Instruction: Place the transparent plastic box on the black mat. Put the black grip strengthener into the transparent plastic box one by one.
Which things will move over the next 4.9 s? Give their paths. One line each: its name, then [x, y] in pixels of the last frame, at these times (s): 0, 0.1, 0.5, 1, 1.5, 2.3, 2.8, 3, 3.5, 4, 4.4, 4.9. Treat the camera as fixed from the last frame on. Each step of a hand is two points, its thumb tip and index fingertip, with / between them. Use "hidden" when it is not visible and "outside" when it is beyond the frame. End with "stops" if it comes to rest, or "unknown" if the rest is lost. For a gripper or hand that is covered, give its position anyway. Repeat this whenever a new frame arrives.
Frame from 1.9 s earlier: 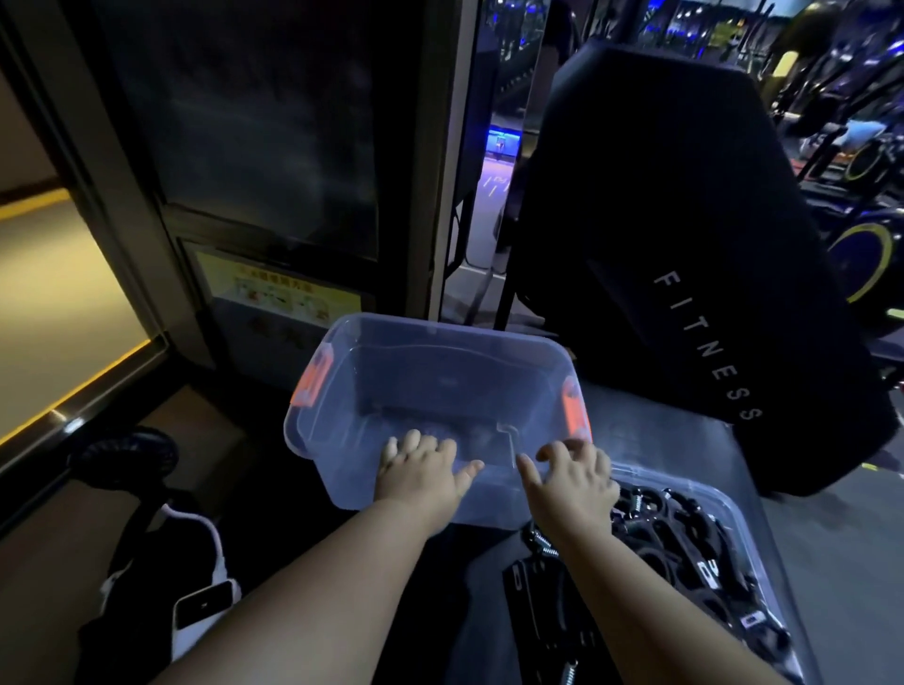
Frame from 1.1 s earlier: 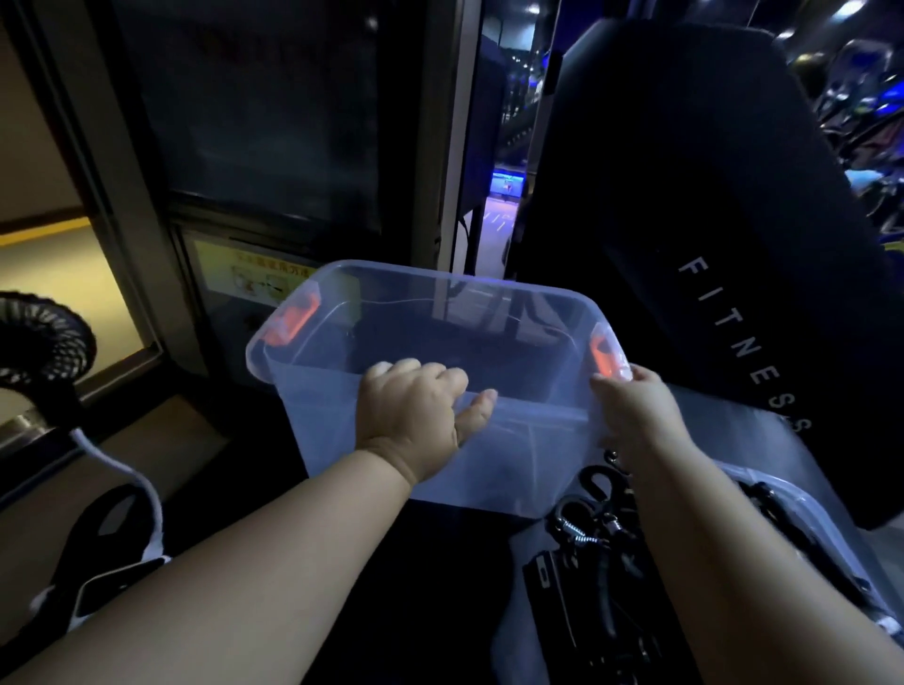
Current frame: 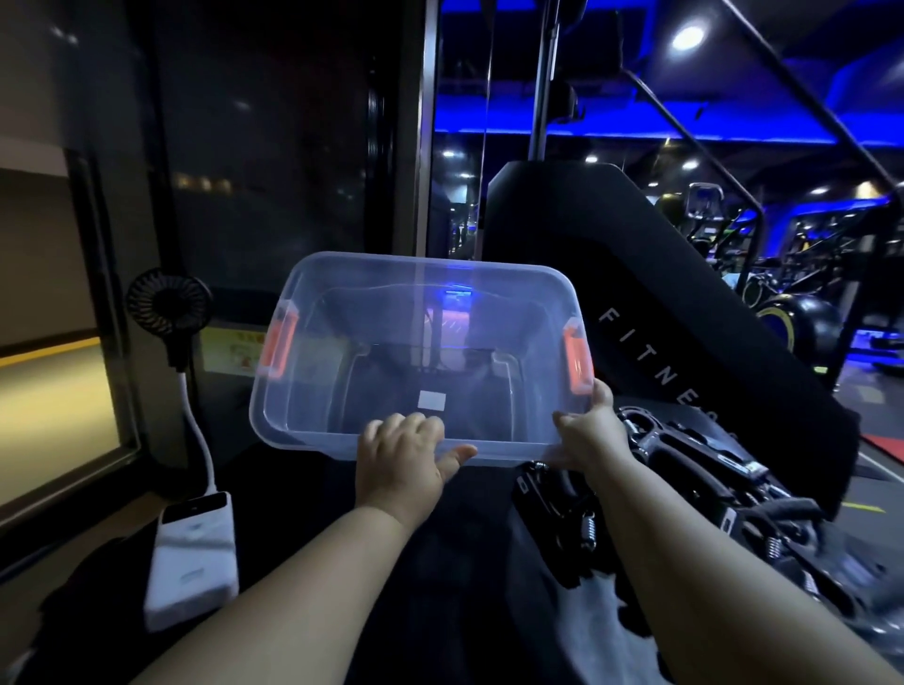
transparent plastic box with orange latches: [425, 360] [423, 361] [399, 368] [400, 365] [396, 379] [397, 385] [399, 385] [401, 386] [401, 380] stops
black grip strengthener: hidden hidden hidden hidden hidden hidden hidden [648, 421] [544, 390] [499, 415] [493, 412] [483, 406]
left hand: [469, 447]/[430, 456] [468, 453]/[429, 458] [443, 464]/[410, 456] [416, 469]/[395, 506] [400, 469]/[381, 483] [417, 479]/[415, 490] [413, 483]/[414, 494] [407, 489]/[401, 497] [388, 482]/[370, 489] [375, 484]/[370, 496] [382, 492]/[382, 493] [402, 493]/[398, 494]
right hand: [555, 416]/[578, 385] [552, 417]/[577, 391] [529, 441]/[537, 410] [532, 431]/[536, 404] [527, 448]/[544, 434] [583, 432]/[587, 419] [613, 447]/[633, 420] [617, 436]/[650, 411] [532, 407]/[538, 378] [501, 397]/[505, 390] [493, 403]/[505, 399] [488, 402]/[498, 361]

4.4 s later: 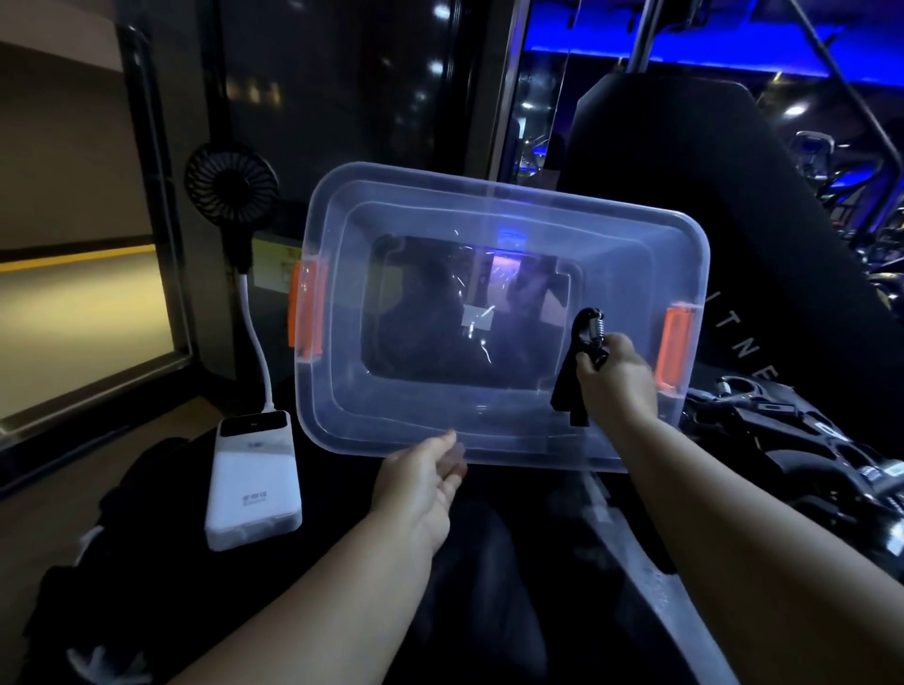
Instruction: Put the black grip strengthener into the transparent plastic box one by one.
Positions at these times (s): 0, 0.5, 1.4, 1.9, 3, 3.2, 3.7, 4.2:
black grip strengthener: [581, 363] [566, 355] [570, 349] [567, 348] [565, 347] [561, 351] [583, 351] [583, 351]
left hand: [454, 436]/[451, 436] [476, 440]/[472, 440] [477, 433]/[476, 439] [478, 432]/[483, 438] [477, 433]/[481, 441] [475, 431]/[477, 440] [477, 431]/[479, 438] [481, 432]/[486, 441]
right hand: [585, 353]/[598, 350] [575, 352]/[591, 306] [574, 365]/[600, 313] [564, 366]/[595, 307] [558, 363]/[583, 300] [551, 360]/[575, 302] [594, 402]/[607, 364] [733, 480]/[747, 444]

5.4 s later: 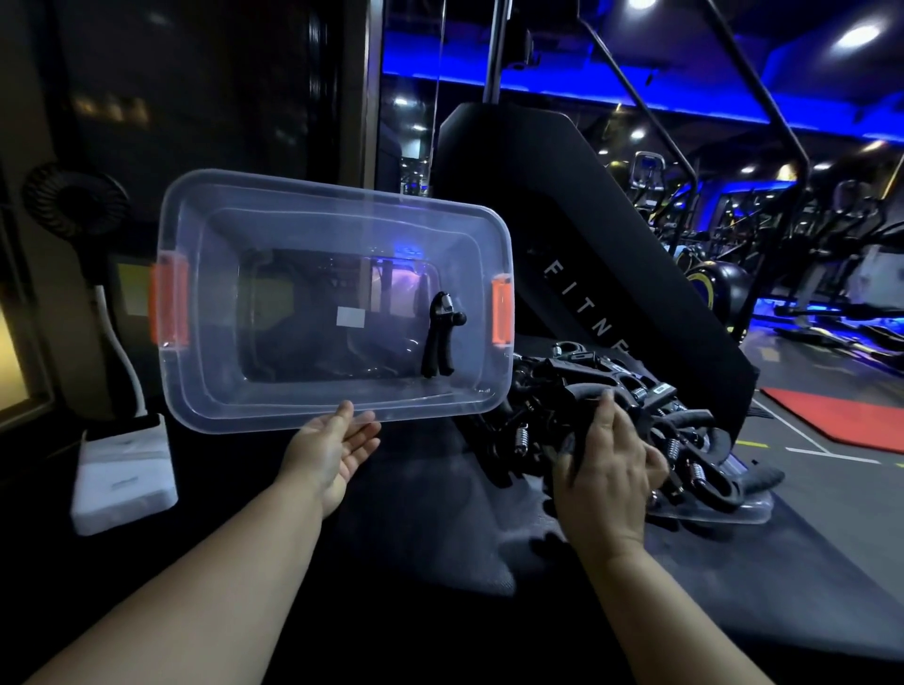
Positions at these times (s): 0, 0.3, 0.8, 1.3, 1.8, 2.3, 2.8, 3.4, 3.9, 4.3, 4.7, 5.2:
black grip strengthener: [586, 431] [543, 427] [495, 425] [500, 428] [468, 425] [457, 424] [454, 420] [435, 329] [412, 338] [415, 336] stops
right hand: [568, 448]/[608, 396] [523, 430]/[558, 384] [463, 415]/[500, 369] [468, 407]/[504, 374] [451, 399]/[493, 363] [457, 410]/[489, 379] [464, 447]/[476, 436] [437, 356]/[444, 350] [420, 357]/[431, 346] [424, 351]/[434, 347] [437, 345]/[443, 345] [424, 348]/[433, 329]

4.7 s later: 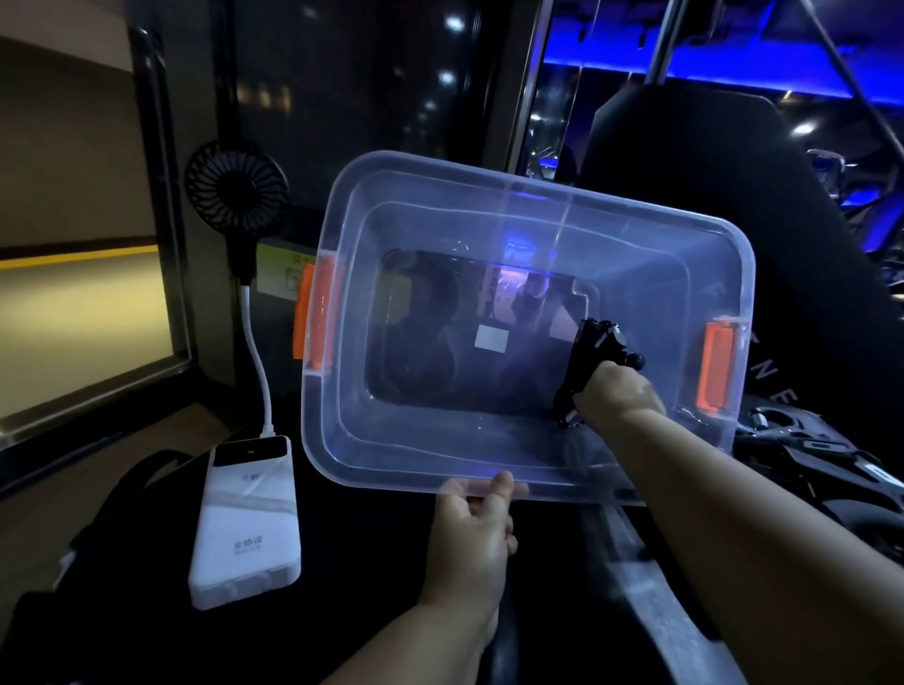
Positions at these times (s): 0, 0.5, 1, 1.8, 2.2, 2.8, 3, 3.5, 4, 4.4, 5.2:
right hand: [599, 391]/[602, 390] [583, 394]/[599, 371] [574, 399]/[582, 346] [600, 441]/[618, 429] [676, 544]/[694, 519] outside/[889, 655] outside outside outside outside [740, 588]/[812, 530]

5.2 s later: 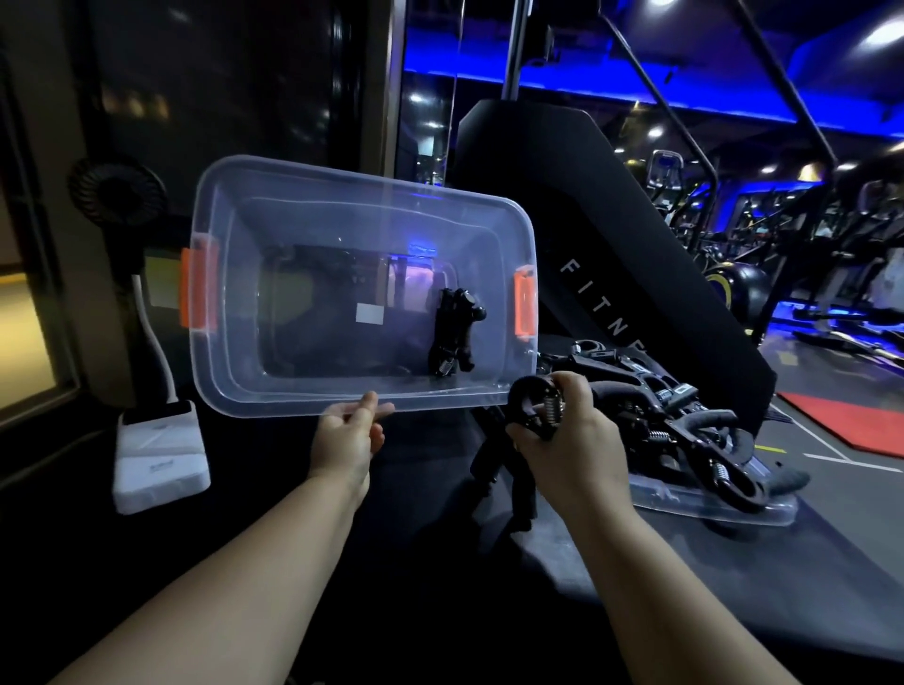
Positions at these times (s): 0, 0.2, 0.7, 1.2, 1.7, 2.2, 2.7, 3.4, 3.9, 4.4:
black grip strengthener: [520, 441] [512, 430] [511, 426] [496, 354] [437, 328] [422, 332] [427, 331] stops
right hand: [510, 425]/[546, 381] [514, 423]/[528, 371] [522, 437]/[523, 385] [500, 360]/[524, 305] [450, 328]/[457, 273] [426, 328]/[431, 285] [425, 324]/[440, 298] [420, 346]/[441, 286] [419, 338]/[443, 288] [495, 397]/[513, 389]

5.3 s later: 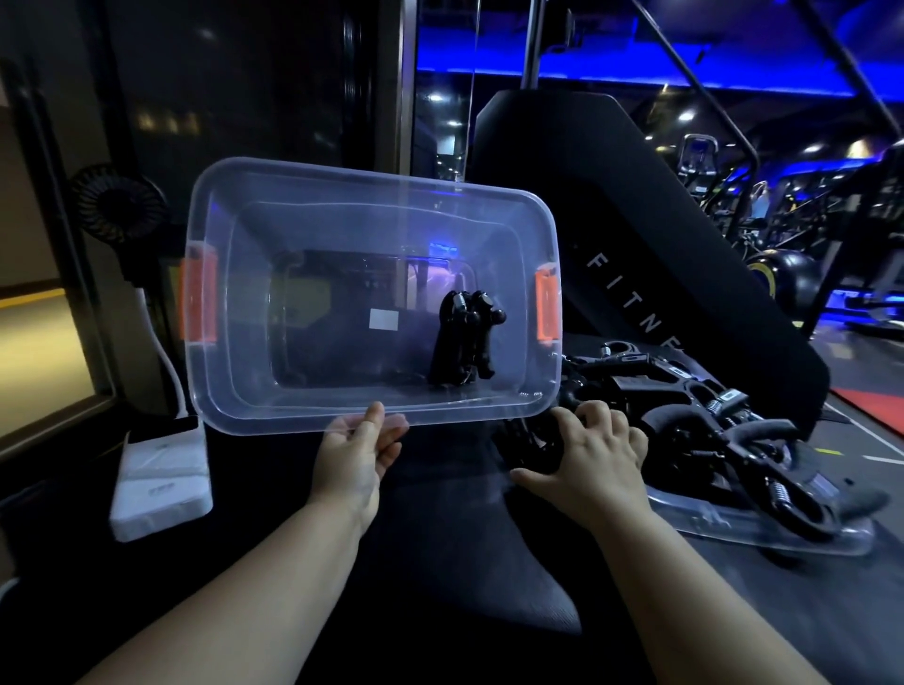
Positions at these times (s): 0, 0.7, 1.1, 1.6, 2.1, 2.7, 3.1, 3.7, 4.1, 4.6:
black grip strengthener: [540, 445] [528, 461] [515, 480] [510, 489] [513, 478] [525, 455] [527, 449] [533, 443] [526, 440] [489, 348]
right hand: [513, 468]/[553, 407] [500, 504]/[534, 479] [493, 516]/[528, 501] [498, 509]/[520, 469] [488, 521]/[516, 450] [512, 484]/[546, 427] [524, 466]/[547, 418] [543, 452]/[563, 408] [541, 469]/[519, 430] [479, 389]/[482, 342]

